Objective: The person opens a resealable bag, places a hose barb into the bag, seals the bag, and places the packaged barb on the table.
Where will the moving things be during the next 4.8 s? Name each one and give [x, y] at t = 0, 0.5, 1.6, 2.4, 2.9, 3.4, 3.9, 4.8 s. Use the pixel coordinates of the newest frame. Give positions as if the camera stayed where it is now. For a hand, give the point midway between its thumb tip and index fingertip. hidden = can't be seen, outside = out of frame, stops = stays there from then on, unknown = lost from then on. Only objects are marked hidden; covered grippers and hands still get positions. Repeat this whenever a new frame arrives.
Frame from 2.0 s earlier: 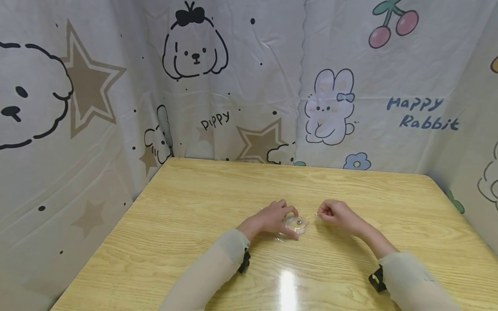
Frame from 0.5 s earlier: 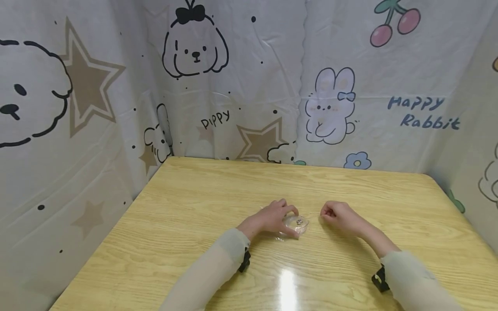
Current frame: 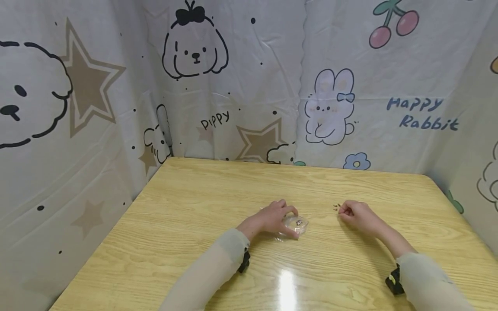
small metal hose barb: [345, 215] [345, 215] [345, 215] [345, 218] [338, 213] [323, 216] [306, 219] [303, 221]
right hand: [336, 214] [344, 214] [343, 217] [343, 218] [336, 213] [322, 215] [305, 219] [303, 219]

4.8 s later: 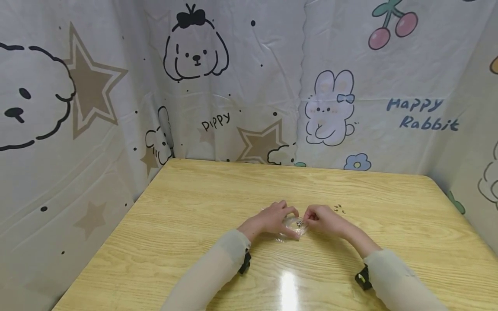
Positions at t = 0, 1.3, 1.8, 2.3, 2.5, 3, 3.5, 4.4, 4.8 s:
small metal hose barb: hidden [340, 217] [338, 216] [336, 217] [335, 213] [327, 212] [312, 215] [303, 223] hidden
right hand: [303, 220] [338, 217] [336, 216] [336, 216] [335, 212] [328, 210] [313, 213] [304, 220] [322, 212]

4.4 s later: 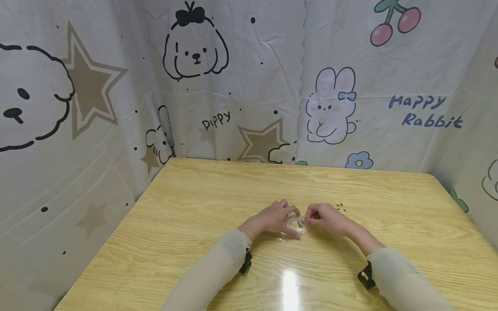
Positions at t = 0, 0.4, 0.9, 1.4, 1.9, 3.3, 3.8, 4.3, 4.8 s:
small metal hose barb: [345, 209] [345, 209] [345, 209] [344, 209] [341, 208] [325, 211] [309, 216] [301, 223] hidden
right hand: [305, 219] [324, 211] [342, 209] [342, 209] [340, 208] [326, 210] [311, 216] [302, 222] [304, 219]

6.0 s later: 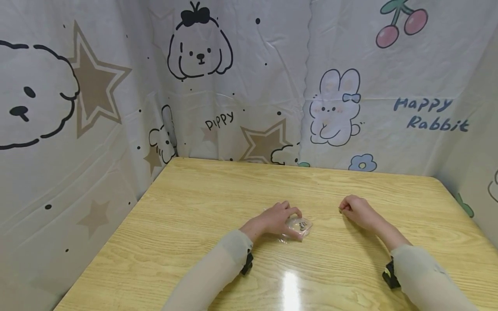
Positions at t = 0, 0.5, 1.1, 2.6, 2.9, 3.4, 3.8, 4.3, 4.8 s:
small metal hose barb: [340, 212] [340, 212] [341, 213] [310, 220] [304, 224] [302, 226] hidden hidden hidden
right hand: [339, 210] [338, 211] [340, 213] [309, 219] [304, 223] [303, 224] [309, 219] [328, 209] [339, 205]

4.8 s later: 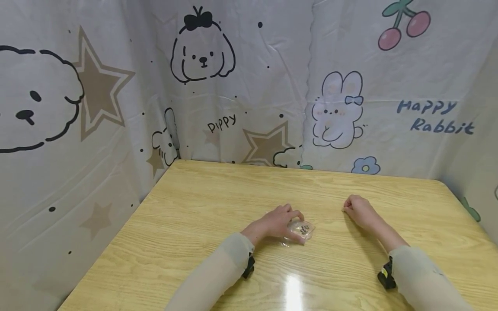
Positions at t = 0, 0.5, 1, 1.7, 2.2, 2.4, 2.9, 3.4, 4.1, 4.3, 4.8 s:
small metal hose barb: [342, 210] [342, 211] [341, 211] [338, 214] [332, 212] [327, 213] [311, 220] [304, 229] hidden hidden hidden
right hand: [342, 207] [341, 209] [339, 211] [337, 214] [332, 213] [327, 213] [312, 219] [304, 228] [324, 212] [334, 209] [344, 209]

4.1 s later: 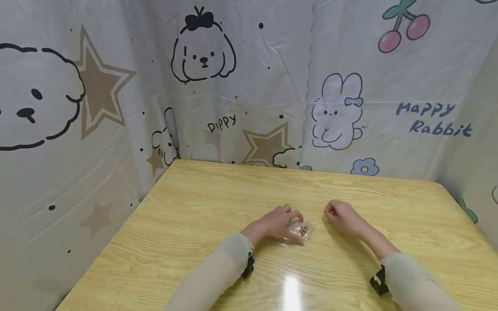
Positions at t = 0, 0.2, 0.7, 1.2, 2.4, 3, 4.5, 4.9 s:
small metal hose barb: [345, 212] [345, 212] [345, 211] [344, 211] [338, 213] [317, 220] hidden hidden
left hand: [301, 230] [301, 230] [300, 231] [301, 230] [301, 230] [301, 230] [301, 228] [298, 217]
right hand: [323, 212] [334, 210] [343, 209] [342, 211] [338, 214] [317, 218] [305, 229] [302, 239]

